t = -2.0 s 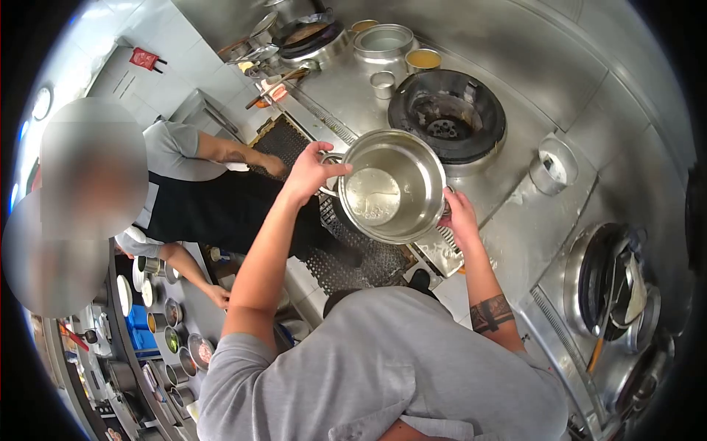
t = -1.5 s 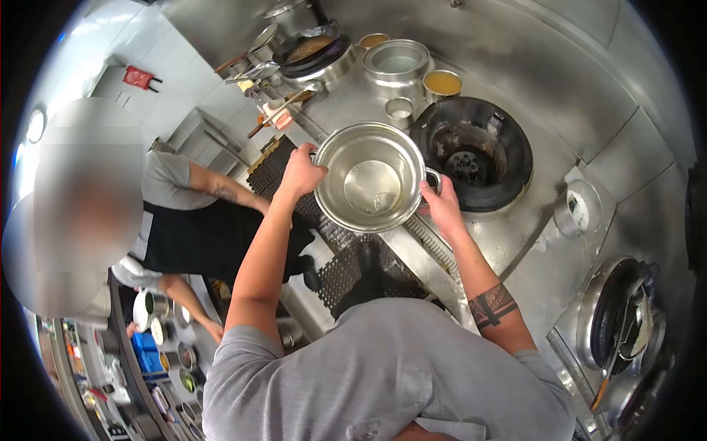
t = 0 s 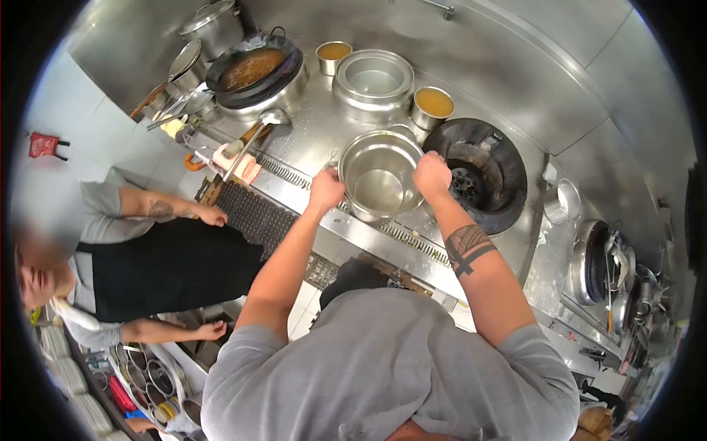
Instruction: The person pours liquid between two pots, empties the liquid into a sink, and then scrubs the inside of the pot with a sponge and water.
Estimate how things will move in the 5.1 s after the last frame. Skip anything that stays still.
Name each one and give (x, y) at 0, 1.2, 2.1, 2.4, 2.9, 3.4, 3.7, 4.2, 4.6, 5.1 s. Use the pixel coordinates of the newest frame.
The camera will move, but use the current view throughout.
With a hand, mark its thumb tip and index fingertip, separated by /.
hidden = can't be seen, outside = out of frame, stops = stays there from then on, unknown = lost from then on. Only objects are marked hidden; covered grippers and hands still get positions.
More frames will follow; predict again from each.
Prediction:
tall steel stockpot with two handles: (381, 179) (384, 179) (407, 197) (403, 191) (407, 191) (417, 217) (431, 216) (419, 203) (438, 218) (497, 262)
steel insert pot without handles: (381, 174) (385, 175) (365, 175) (355, 171) (341, 164) (352, 160) (352, 160) (352, 160) (361, 167) (370, 174)
left hand: (342, 180)/(343, 180) (344, 196)/(341, 165) (349, 199)/(366, 213) (355, 208)/(364, 213) (365, 212)/(370, 217) (368, 213)/(375, 221) (382, 208)/(391, 219) (352, 170)/(347, 152) (340, 157)/(329, 153) (387, 210)/(387, 204)
right hand: (422, 165)/(431, 158) (442, 181)/(442, 174) (399, 126)/(402, 129) (387, 123)/(392, 126) (388, 125)/(393, 128) (447, 152)/(447, 156) (480, 164)/(476, 168) (465, 201)/(471, 204) (479, 239)/(480, 245) (513, 300)/(510, 301)

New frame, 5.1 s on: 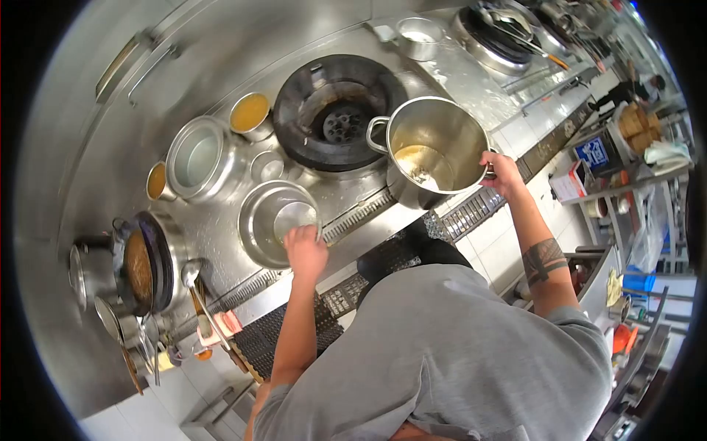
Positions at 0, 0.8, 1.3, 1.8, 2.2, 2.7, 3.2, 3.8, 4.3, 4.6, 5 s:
tall steel stockpot with two handles: (434, 150) (440, 117) (444, 119) (453, 115) (454, 116) (454, 115) (453, 116) (454, 113) stops
straight-sided steel basin of soapy water: (419, 39) (419, 39) (419, 39) (419, 39) (421, 30) (439, 52) (445, 54) stops
pale blue-white sponge: (384, 33) (384, 33) (384, 33) (384, 33) (384, 33) (384, 33) (384, 43) (444, 62) (439, 53) (448, 53) (450, 56)
left hand: (321, 233)/(315, 229) (440, 202)/(432, 191) (459, 124)/(450, 102) (463, 119)/(448, 102) (470, 126)/(453, 113) (470, 124)/(452, 111) (467, 125)/(445, 113) (470, 125)/(449, 113) (472, 127)/(451, 122) (435, 168)/(416, 167) (417, 171)/(404, 166)
right hand: (482, 157)/(480, 160) (495, 103)/(491, 101) (494, 100)/(494, 96) (483, 82)/(469, 75) (432, 33)/(429, 32) (431, 34)/(429, 37) (389, 42)/(377, 40) (449, 59)/(441, 56) (446, 49)/(438, 46) (455, 48)/(444, 41) (515, 75)/(512, 72)

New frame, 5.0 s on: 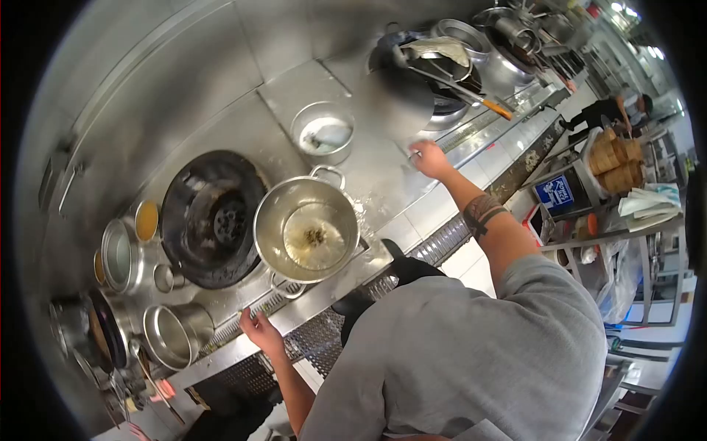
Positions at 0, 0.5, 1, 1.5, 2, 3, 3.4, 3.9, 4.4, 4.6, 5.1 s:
small shallow steel bowl: hidden hidden hidden (472, 39) (455, 51) outside outside (307, 79) (268, 174) (280, 159) (304, 203)
left hand: (258, 311)/(247, 306) (287, 315)/(271, 318) (393, 139)/(382, 132) (463, 113)/(459, 108) (494, 156)/(489, 153) (529, 249)/(527, 253) (494, 292)/(489, 296) (336, 189)/(316, 197) (260, 212)/(267, 207) (286, 199)/(286, 200) (313, 262)/(300, 255)
right hand: (415, 151)/(412, 145) (509, 165)/(509, 166) (531, 119)/(529, 122) (478, 38)/(476, 34) (457, 51)/(453, 45) outside outside/(362, 1) (334, 78)/(324, 82) (294, 165)/(283, 158) (305, 155)/(294, 146) (326, 208)/(324, 196)

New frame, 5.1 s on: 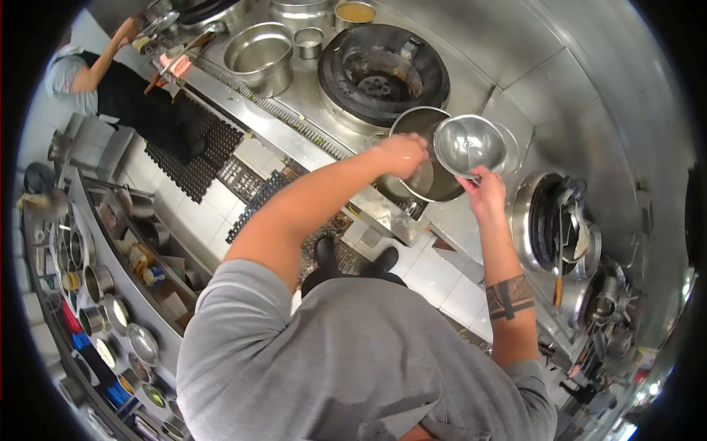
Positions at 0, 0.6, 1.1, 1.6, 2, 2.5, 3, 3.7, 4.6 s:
tall steel stockpot with two handles: (420, 160) (426, 155) (432, 155) (439, 152) (432, 163) (453, 157) (426, 156) (425, 159) (417, 160)
pale blue-white sponge: (499, 159) (499, 159) (499, 159) (499, 159) (499, 159) (499, 159) (499, 159) (499, 159) (495, 139)
small shallow steel bowl: (470, 146) (486, 154) (535, 184) (527, 189) (532, 186) (525, 138) (506, 106) (511, 241) (508, 232)
left hand: (415, 168)/(416, 155) (395, 175)/(392, 161) (469, 125)/(470, 120) (482, 126)/(481, 125) (474, 131)/(474, 131) (461, 180)/(449, 174) (416, 198)/(410, 189) (410, 195)/(407, 185) (385, 161)/(381, 132)
right hand: (475, 165)/(479, 161) (489, 175)/(493, 174) (536, 202)/(535, 197) (531, 208)/(530, 202) (535, 202)/(534, 197) (529, 157)/(532, 160) (523, 132)/(530, 131) (511, 246)/(507, 244) (500, 140)/(501, 137)

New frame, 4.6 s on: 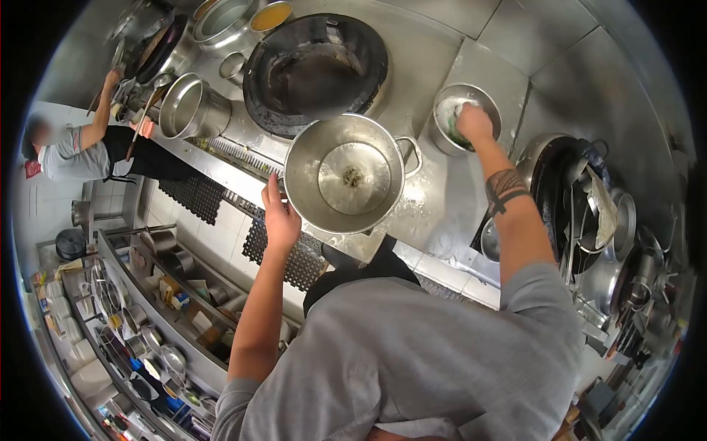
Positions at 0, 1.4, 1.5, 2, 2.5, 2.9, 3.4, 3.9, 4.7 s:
tall steel stockpot with two handles: (345, 174) (316, 165) (313, 167) (319, 172) (324, 171) (318, 179) (324, 173) (333, 179) (343, 174)
pale blue-white sponge: (462, 112) hidden hidden hidden hidden hidden (333, 212) (325, 230) (473, 108)
left hand: (289, 197)/(272, 171) (287, 161)/(290, 154) (286, 161)/(290, 153) (291, 166)/(293, 156) (289, 165)/(291, 157) (285, 168)/(287, 163) (289, 160)/(294, 160) (302, 135)/(301, 132) (300, 131)/(295, 144)
right hand: (466, 112)/(469, 107) (330, 177)/(335, 167) (340, 195)/(341, 187) (359, 183)/(362, 175) (341, 197)/(341, 185) (329, 195)/(331, 191) (348, 221)/(361, 217) (360, 233)/(353, 218) (476, 104)/(482, 98)

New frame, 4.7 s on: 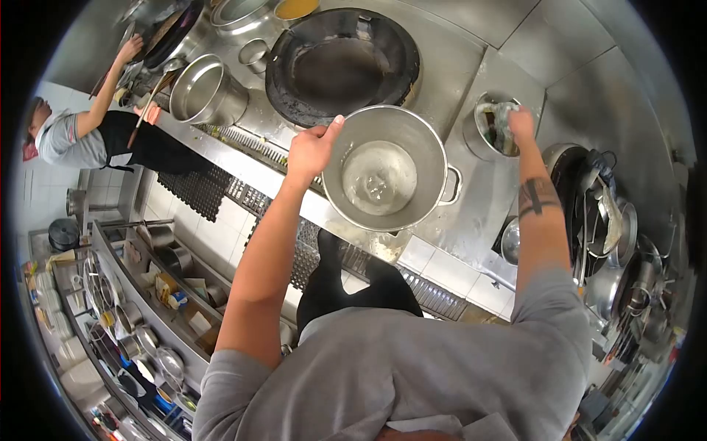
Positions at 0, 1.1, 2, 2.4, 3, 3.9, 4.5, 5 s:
tall steel stockpot with two handles: (384, 169) (363, 178) (369, 172) (366, 171) (366, 174) (366, 172) (364, 173) (371, 171)
pale blue-white sponge: (505, 114) (362, 219) (367, 124) (365, 139) (363, 158) (372, 157) (361, 136) (350, 113)
left hand: (344, 119)/(332, 133) (319, 143)/(316, 161) (330, 127)/(325, 140) (319, 135)/(315, 150) (316, 144)/(315, 160) (315, 151)/(320, 165) (314, 163)/(316, 167) (316, 174)/(323, 172)
right hand: (503, 110)/(508, 105) (339, 205)/(360, 205) (388, 140)/(378, 128) (340, 177)/(342, 184) (347, 190)/(350, 197) (367, 161)/(366, 155) (359, 187)/(360, 185) (335, 111)/(360, 116)

